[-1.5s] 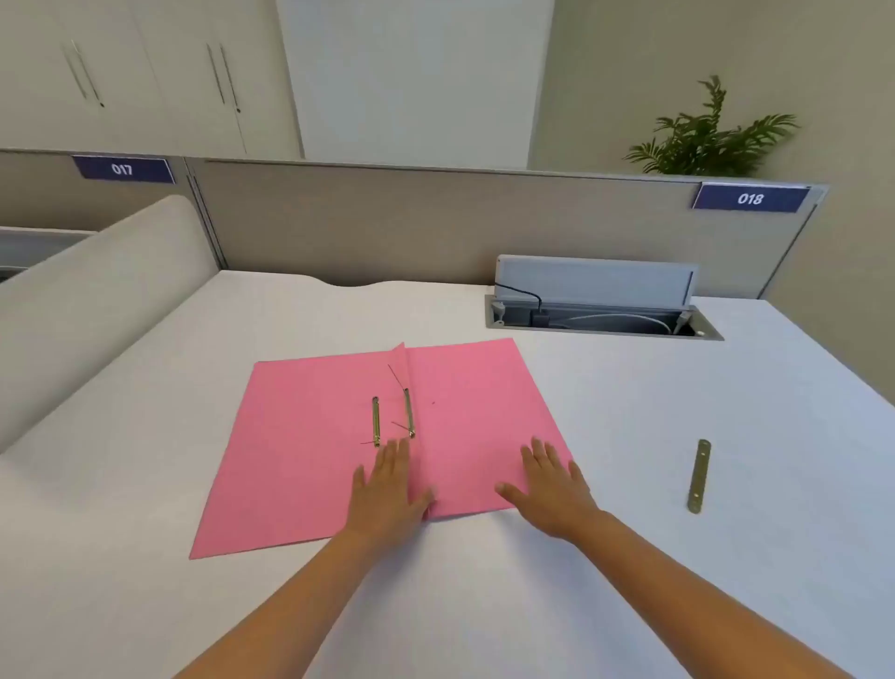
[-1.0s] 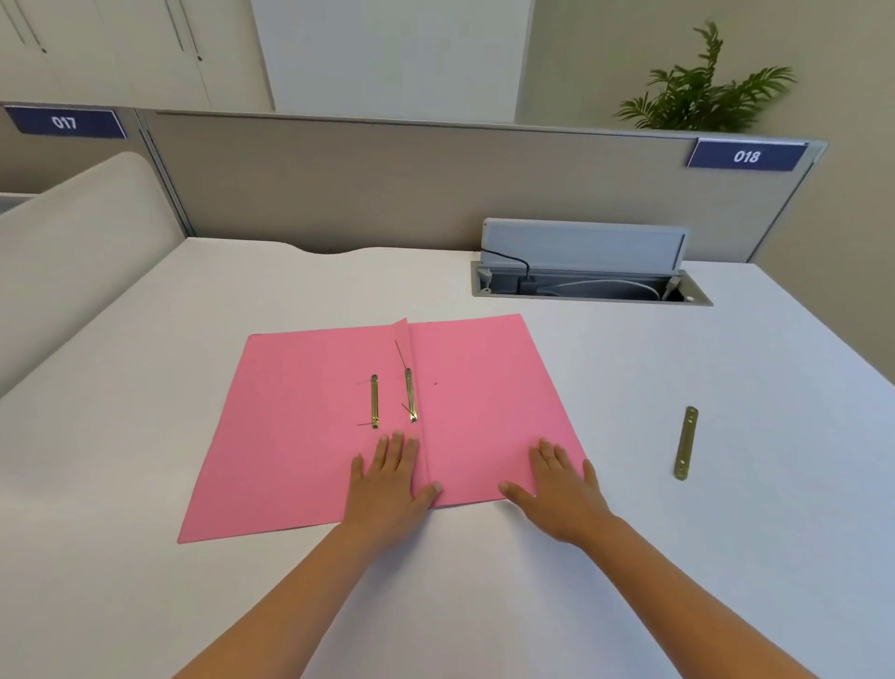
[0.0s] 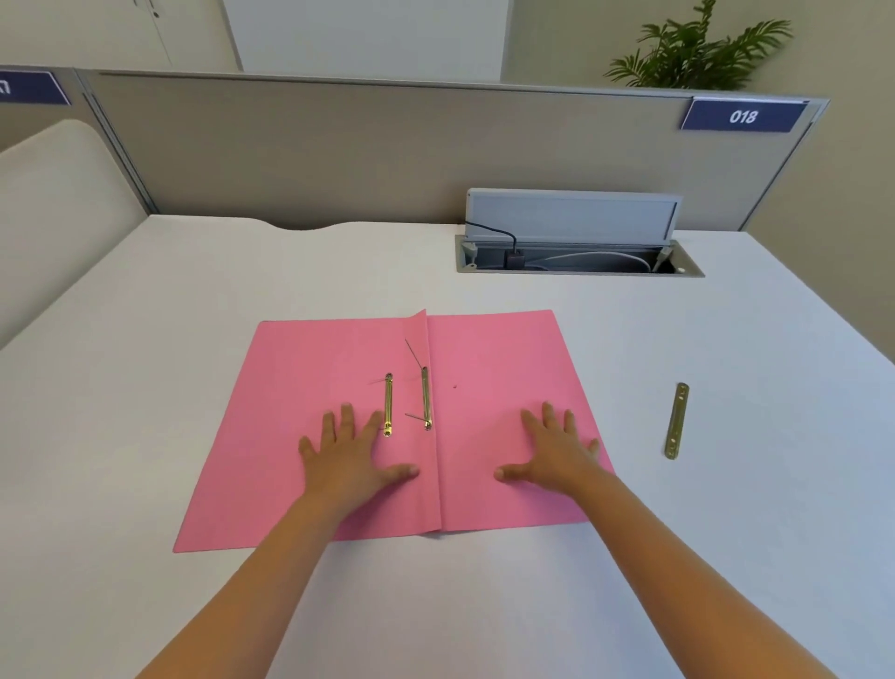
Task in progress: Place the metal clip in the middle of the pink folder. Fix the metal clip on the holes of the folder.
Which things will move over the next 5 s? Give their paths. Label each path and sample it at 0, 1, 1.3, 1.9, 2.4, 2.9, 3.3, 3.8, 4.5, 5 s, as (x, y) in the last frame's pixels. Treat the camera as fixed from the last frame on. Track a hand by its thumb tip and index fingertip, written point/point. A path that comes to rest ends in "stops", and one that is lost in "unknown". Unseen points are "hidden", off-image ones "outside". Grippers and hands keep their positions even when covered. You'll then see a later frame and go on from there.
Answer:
gold metal clip bar with holes: (677, 420) (677, 420) (677, 421) (668, 420) (654, 406) (583, 364) (478, 380) (431, 371) (417, 374) (421, 376)
left hand: (417, 465)/(377, 409) (418, 494)/(375, 416) (421, 492)/(378, 413) (422, 492)/(380, 412) (422, 492)/(379, 408) (423, 493)/(381, 407) (422, 494)/(382, 412) (399, 384)/(396, 366) (408, 371)/(431, 361) (407, 370)/(431, 360)
right hand: (493, 473)/(523, 407) (646, 405)/(682, 400) (672, 422)/(675, 418) (673, 415)/(668, 418) (665, 414)/(662, 418) (577, 363)/(578, 364) (482, 374)/(482, 379) (449, 375)/(448, 380) (436, 382)/(435, 384) (438, 387)/(435, 387)

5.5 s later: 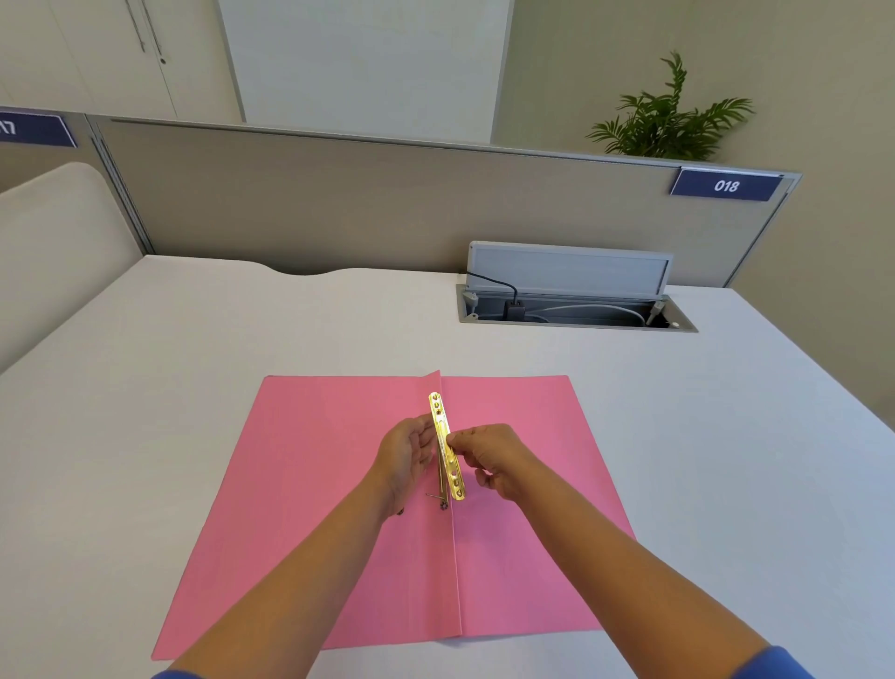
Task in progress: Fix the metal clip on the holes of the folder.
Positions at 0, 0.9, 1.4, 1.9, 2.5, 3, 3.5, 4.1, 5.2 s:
gold metal clip bar with holes: (446, 445) (447, 448) (440, 448) (432, 449) (431, 449) (434, 450) (435, 451) (436, 459) (442, 474)
left hand: (421, 428)/(441, 417) (421, 430)/(440, 420) (434, 442)/(435, 435) (429, 445)/(432, 434) (428, 447)/(433, 437) (430, 449)/(436, 436) (430, 449)/(436, 436) (433, 456)/(438, 442) (437, 470)/(429, 454)
right hand: (452, 448)/(444, 447) (450, 450)/(449, 448) (442, 449)/(447, 449) (464, 486)/(444, 478) (441, 486)/(427, 483) (440, 484)/(427, 485) (443, 493)/(429, 499) (438, 492)/(427, 485) (449, 489)/(456, 493)

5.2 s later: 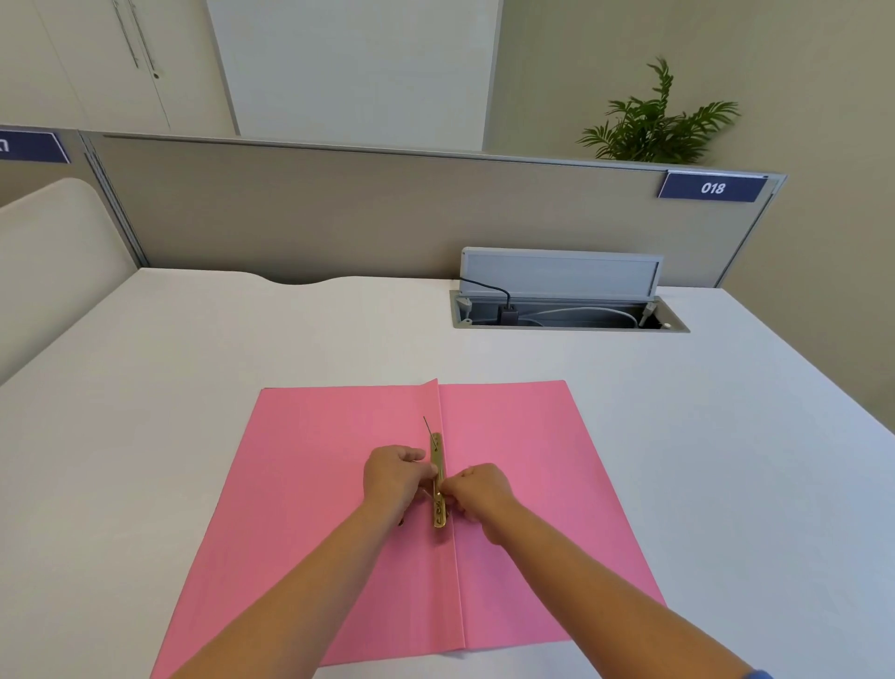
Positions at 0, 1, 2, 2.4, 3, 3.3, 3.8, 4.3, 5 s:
pink paper folder: (418, 514) (419, 515) (411, 515) (399, 514) (385, 515) (417, 505) stops
gold metal clip bar with holes: (438, 479) (440, 485) (432, 489) (419, 489) (418, 490) (420, 488) (430, 491) (437, 485) (444, 485)
left hand: (432, 476)/(424, 459) (434, 498)/(449, 471) (435, 493)/(449, 469) (436, 494)/(450, 471) (437, 495)/(449, 469) (435, 495)/(449, 471) (437, 500)/(452, 474) (444, 502)/(448, 480) (444, 503)/(450, 479)
right hand: (445, 494)/(451, 498) (445, 499)/(461, 499) (463, 527)/(452, 523) (459, 523)/(452, 529) (458, 548)/(450, 545) (498, 532)/(487, 527) (451, 451)/(448, 433) (448, 440)/(449, 441) (442, 436)/(438, 436)

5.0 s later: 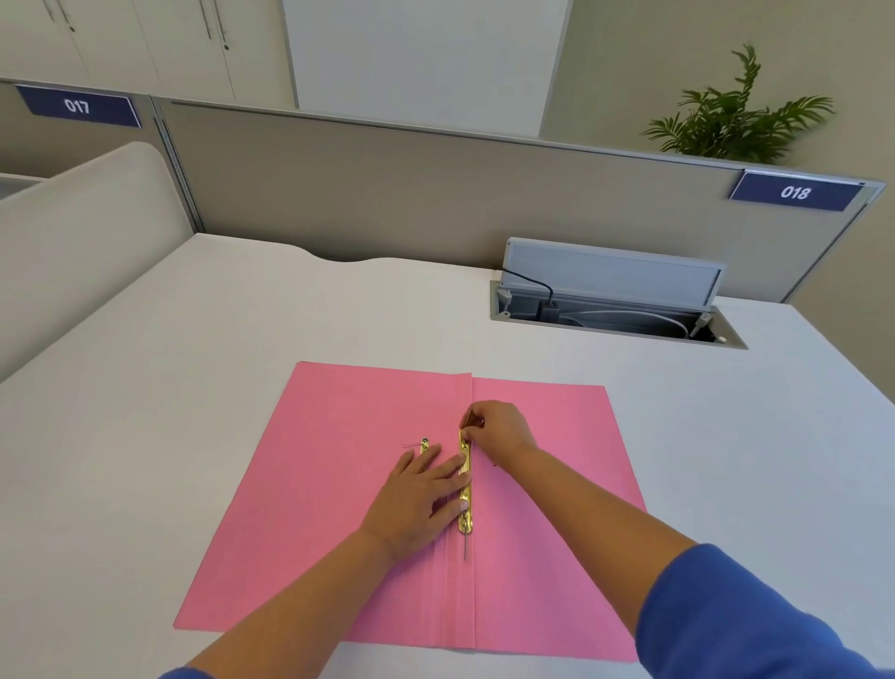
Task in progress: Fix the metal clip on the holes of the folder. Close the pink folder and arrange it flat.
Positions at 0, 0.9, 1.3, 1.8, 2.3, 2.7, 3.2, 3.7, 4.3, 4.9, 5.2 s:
pink paper folder: (442, 505) (442, 505) (442, 505) (442, 505) (442, 505) (442, 505) (442, 505) (447, 460) (504, 465) (540, 463) (536, 464)
gold metal clip bar with holes: (466, 482) (465, 480) (465, 478) (465, 478) (464, 477) (466, 454) (466, 454) (466, 454) hidden hidden hidden
left hand: (464, 497)/(472, 473) (464, 497)/(471, 471) (465, 497)/(470, 471) (463, 497)/(471, 471) (462, 491)/(470, 464) (413, 437)/(408, 399) (307, 432)/(242, 416) (282, 387)/(249, 401) (439, 308)/(462, 329) (460, 455)/(456, 455) (463, 459)/(464, 455)
right hand: (468, 429)/(464, 428) (469, 429)/(466, 429) (463, 421)/(462, 422) (463, 423)/(470, 415) (502, 583)/(538, 494) (499, 562)/(536, 474) (490, 534)/(530, 457) (488, 533)/(528, 454) (564, 442)/(555, 438) (644, 479)/(626, 498) (643, 516)/(627, 519)

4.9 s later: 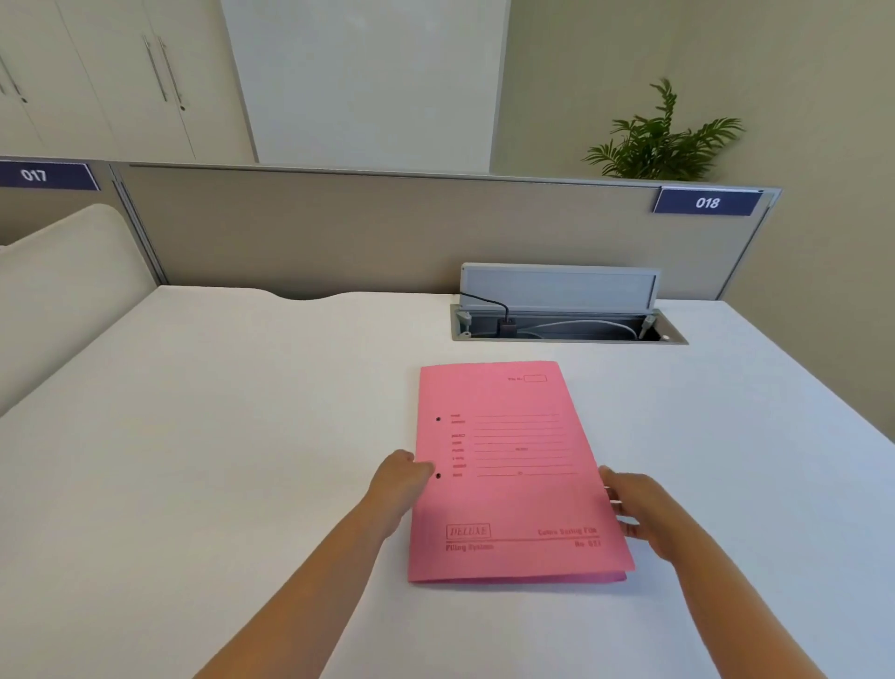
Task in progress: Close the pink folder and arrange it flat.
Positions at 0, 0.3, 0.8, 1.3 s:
pink paper folder: (503, 466) (501, 468) (487, 458) (437, 400)
left hand: (427, 467)/(423, 467) (430, 470)/(432, 468) (403, 454)/(409, 456) (362, 390)/(367, 392)
right hand: (598, 469)/(586, 490) (603, 505)/(589, 510) (597, 505)/(575, 502) (535, 435)/(525, 432)

